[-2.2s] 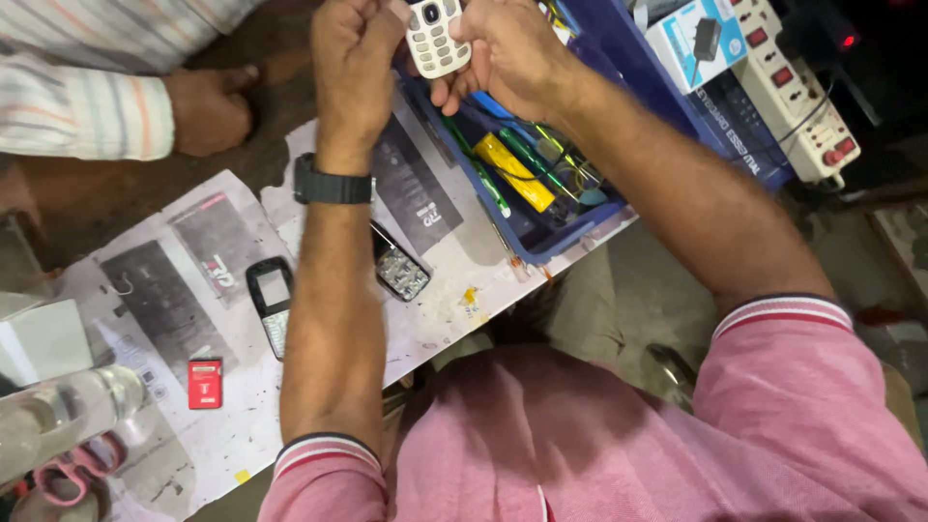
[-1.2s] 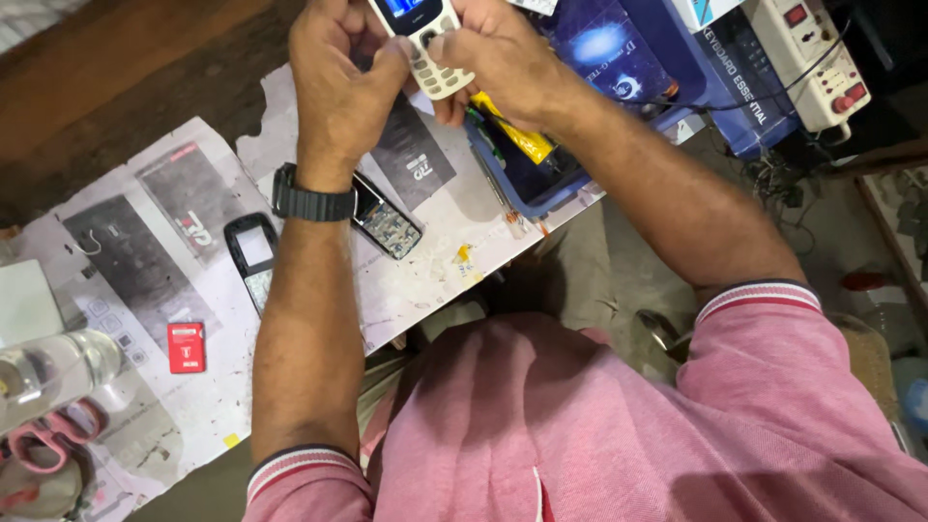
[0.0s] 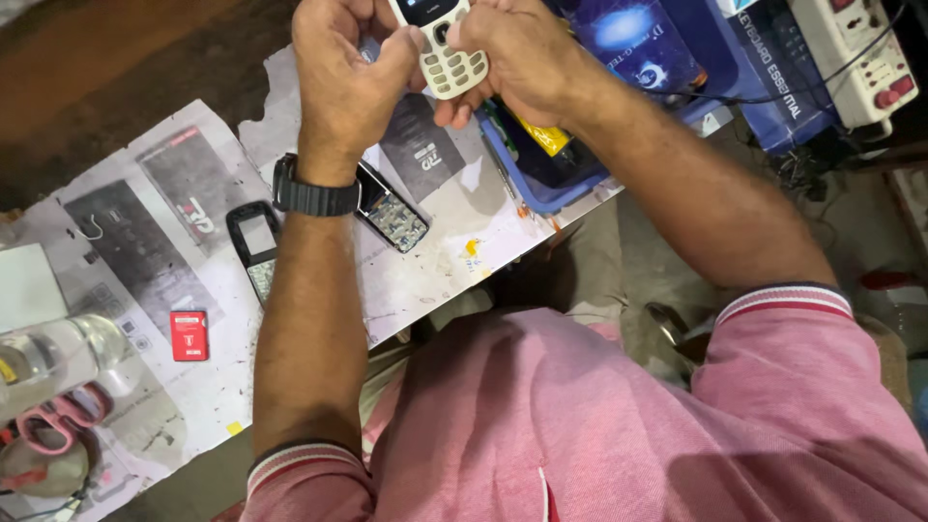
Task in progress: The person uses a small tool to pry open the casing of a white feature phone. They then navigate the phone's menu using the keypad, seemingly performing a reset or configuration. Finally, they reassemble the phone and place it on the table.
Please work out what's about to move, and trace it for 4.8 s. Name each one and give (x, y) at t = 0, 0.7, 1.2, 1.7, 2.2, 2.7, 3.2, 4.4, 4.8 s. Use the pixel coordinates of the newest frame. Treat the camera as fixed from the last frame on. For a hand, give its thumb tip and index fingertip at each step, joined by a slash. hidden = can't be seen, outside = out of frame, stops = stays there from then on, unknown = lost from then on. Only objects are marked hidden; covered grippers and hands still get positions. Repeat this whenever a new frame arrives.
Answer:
white feature phone: (441, 32) (438, 22) (440, 25) (438, 22) (437, 16) (441, 8) (436, 0) stops
left hand: (412, 28)/(393, 29) (412, 22)/outside (413, 23)/outside (412, 22)/outside (411, 15)/outside (415, 11)/outside (415, 1)/outside (409, 2)/outside (410, 4)/outside
right hand: (461, 36)/(427, 54) (451, 44)/(414, 12) (453, 39)/(417, 10) (451, 33)/(413, 2) (454, 27)/(417, 10) (450, 19)/outside (449, 13)/outside (442, 1)/outside (440, 3)/outside

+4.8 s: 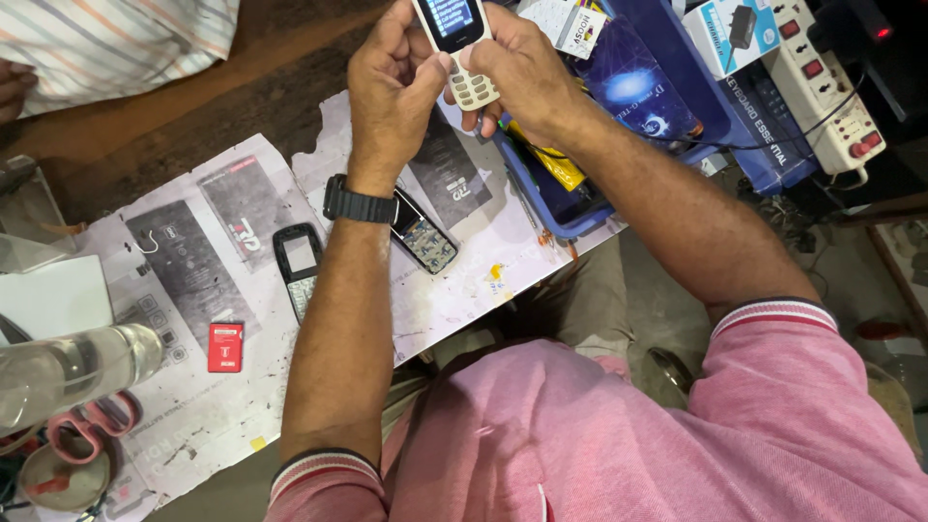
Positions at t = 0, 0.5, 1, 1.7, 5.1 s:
white feature phone: (464, 52) (464, 51) (463, 48) (469, 42) (441, 53)
left hand: (441, 56)/outside (444, 59)/outside (443, 52)/outside (444, 54)/outside (413, 34)/(414, 26)
right hand: (468, 53)/(445, 41) (462, 41)/(447, 44) (482, 13)/(449, 36) (488, 22)/(456, 39) unknown

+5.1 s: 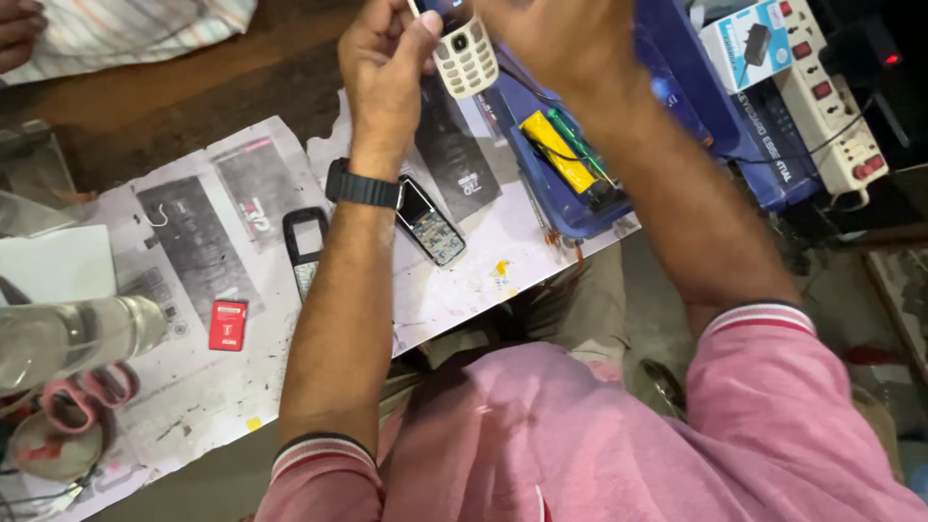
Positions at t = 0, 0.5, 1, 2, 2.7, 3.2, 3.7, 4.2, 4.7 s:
white feature phone: (458, 39) (455, 18) (452, 13) (455, 3) outside (462, 17) (461, 17) (460, 16) (449, 6)
left hand: (432, 17)/(434, 10) outside/(422, 14) outside/(415, 12) outside outside (425, 2)/outside (430, 3)/outside outside outside

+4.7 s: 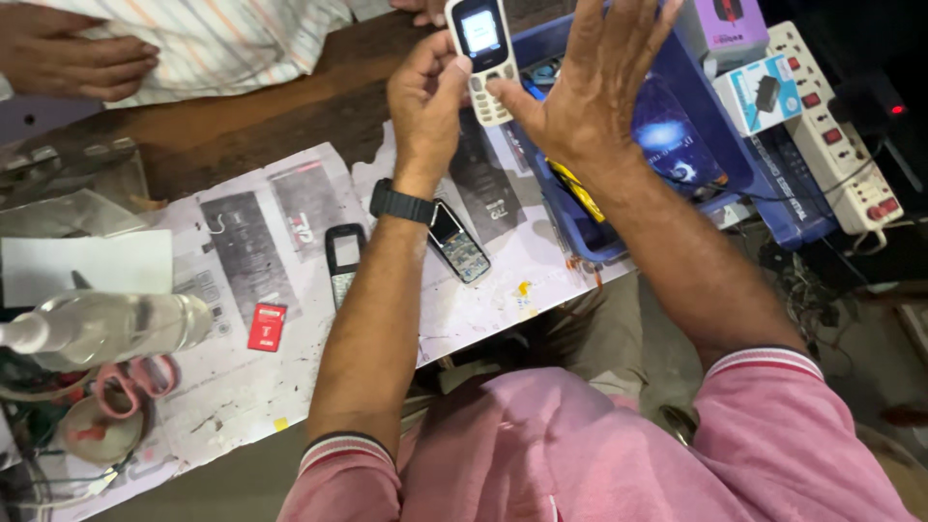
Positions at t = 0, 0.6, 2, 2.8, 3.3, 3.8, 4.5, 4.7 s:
left hand: (462, 59)/(468, 35) (461, 53)/(467, 30) (470, 65)/(470, 50) (465, 70)/(466, 60) (464, 69)/(466, 50) (467, 67)/(469, 49) (450, 51)/(458, 33) (454, 52)/(460, 33)
right hand: (511, 98)/outside (517, 56)/outside (495, 101)/(482, 76) (501, 101)/(478, 75) (507, 88)/(477, 70) (501, 95)/(475, 69) (500, 89)/outside (505, 102)/outside

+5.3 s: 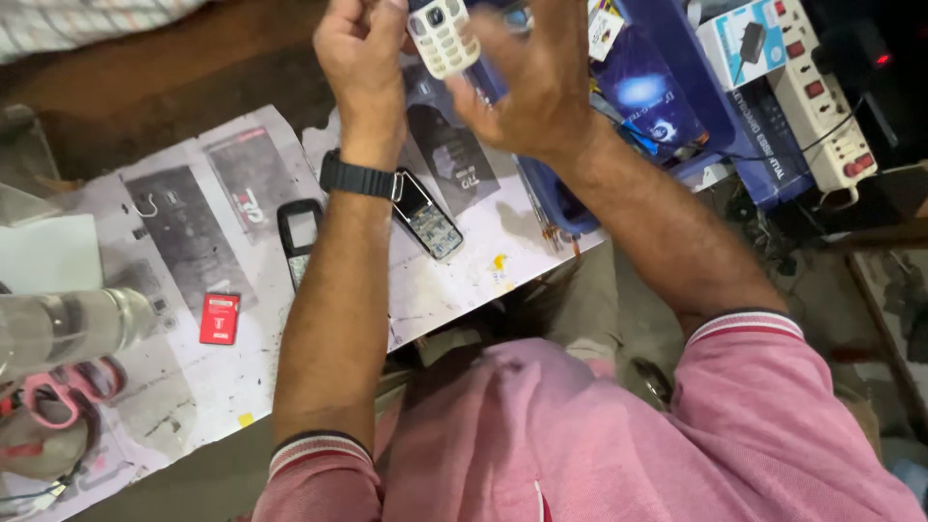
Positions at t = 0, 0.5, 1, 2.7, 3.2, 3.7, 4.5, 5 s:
white feature phone: (435, 17) (440, 10) outside outside outside outside outside (431, 38)
left hand: outside/(399, 6) outside outside outside outside outside outside (395, 8)/(391, 20)
right hand: (456, 97)/(483, 38) (455, 158)/(474, 77) (483, 12)/(523, 27) (410, 191)/outside (245, 99)/outside (374, 201)/outside outside (448, 55)/(426, 49)

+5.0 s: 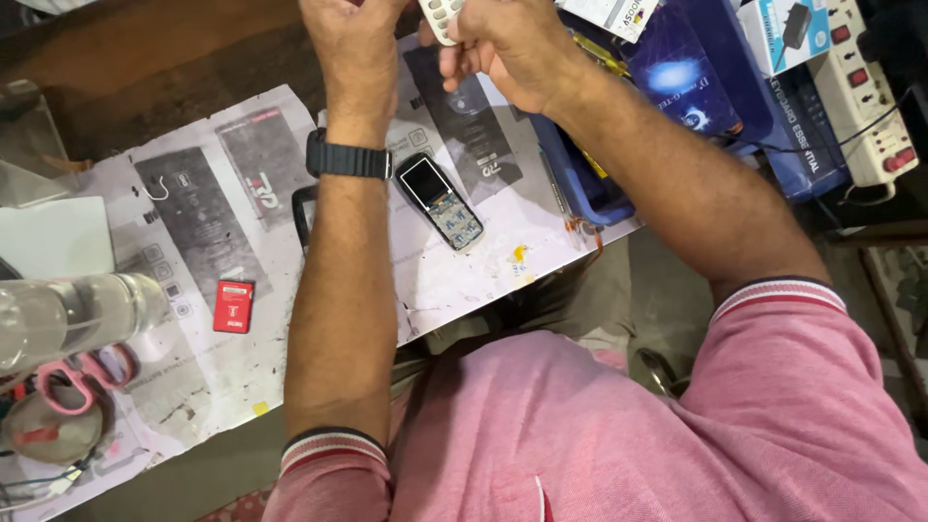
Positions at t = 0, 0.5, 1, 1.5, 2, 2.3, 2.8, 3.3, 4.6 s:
white feature phone: (439, 7) (444, 4) outside outside outside outside outside outside outside
right hand: (457, 26)/(433, 20) (451, 21)/(435, 10) outside outside outside outside outside outside outside

